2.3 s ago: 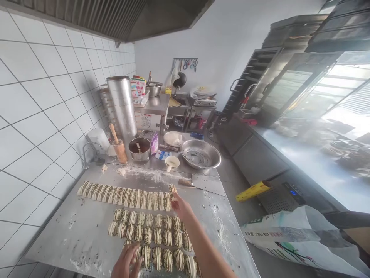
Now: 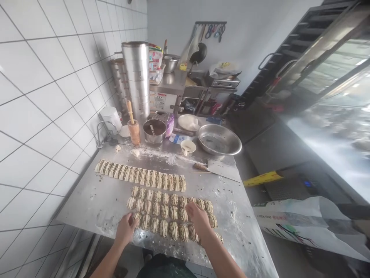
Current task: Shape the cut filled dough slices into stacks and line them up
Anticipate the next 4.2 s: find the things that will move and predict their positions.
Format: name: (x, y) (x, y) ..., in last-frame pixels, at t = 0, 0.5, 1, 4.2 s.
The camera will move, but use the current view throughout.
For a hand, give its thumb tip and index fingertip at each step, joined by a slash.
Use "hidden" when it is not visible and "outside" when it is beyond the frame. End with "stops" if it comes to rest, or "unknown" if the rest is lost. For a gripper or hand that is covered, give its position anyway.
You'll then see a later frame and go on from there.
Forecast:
striped filled dough stack: (182, 184) (182, 184) (182, 184) (132, 224)
striped filled dough stack: (176, 183) (176, 183) (176, 183) (182, 177)

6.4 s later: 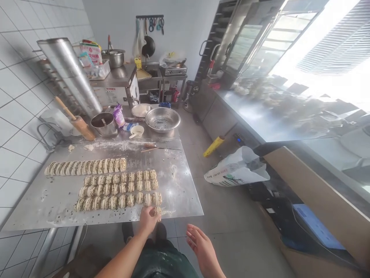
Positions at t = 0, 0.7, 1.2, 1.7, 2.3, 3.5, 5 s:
striped filled dough stack: (123, 164) (123, 164) (124, 163) (121, 162) (121, 224) (138, 212) hidden
striped filled dough stack: (117, 165) (117, 165) (117, 165) (117, 165) (117, 165) (117, 165) (122, 174)
left hand: (159, 215)/(155, 209) (128, 174)/(128, 172) (126, 161)/(127, 157) (122, 161)/(123, 157) (106, 214)/(119, 200) (144, 210)/(141, 205) (121, 166)/(123, 165)
right hand: (190, 226)/(188, 227) (185, 216)/(182, 219) unknown

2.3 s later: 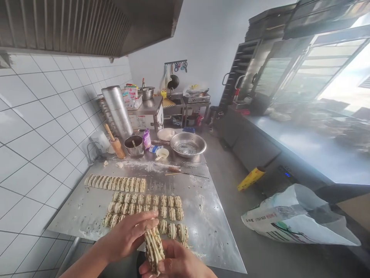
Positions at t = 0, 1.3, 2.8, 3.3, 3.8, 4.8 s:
striped filled dough stack: (154, 249) (162, 245) hidden hidden hidden (173, 249)
striped filled dough stack: (142, 185) (142, 185) (148, 195) (145, 244) (156, 254) (162, 244)
left hand: (142, 233)/(156, 221) (170, 242)/(166, 236) (150, 188)/(151, 187) (138, 232)/(150, 220) (152, 248)/(158, 256) (164, 239)/(160, 239)
right hand: (159, 268)/(147, 257) (203, 245)/(199, 244) unknown

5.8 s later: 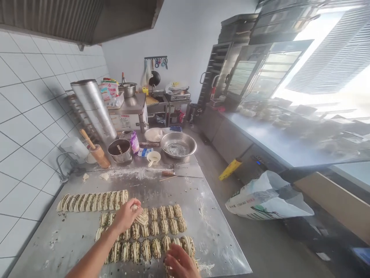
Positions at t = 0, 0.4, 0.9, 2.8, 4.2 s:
striped filled dough stack: (139, 215) outside outside (156, 267) (156, 267)
striped filled dough stack: (124, 198) (124, 198) (124, 198) (122, 197) outside
left hand: (141, 207)/(140, 207) outside/(172, 266) outside (126, 193)/(125, 190) outside/(165, 274)

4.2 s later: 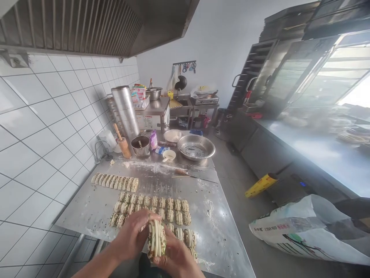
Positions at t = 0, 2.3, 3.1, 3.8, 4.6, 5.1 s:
striped filled dough stack: (156, 239) (149, 244) stops
striped filled dough stack: (134, 185) (133, 181) (135, 244) (142, 249) (138, 241) (139, 240)
left hand: (153, 228)/(162, 221) (136, 181)/(139, 179) (131, 231)/(143, 219) (140, 247)/(146, 232) (137, 238)/(136, 233) (133, 177)/(132, 175)

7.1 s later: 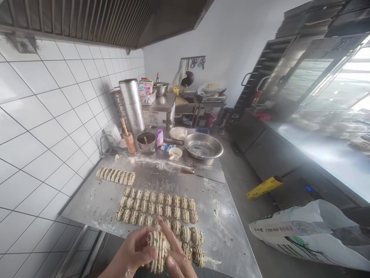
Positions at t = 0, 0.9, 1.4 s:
striped filled dough stack: (157, 250) (136, 231) (138, 229)
left hand: (154, 239)/(159, 230) (137, 216)/(136, 217) (136, 173)/(135, 171)
right hand: (168, 255)/(154, 246) (170, 223)/(171, 227) unknown

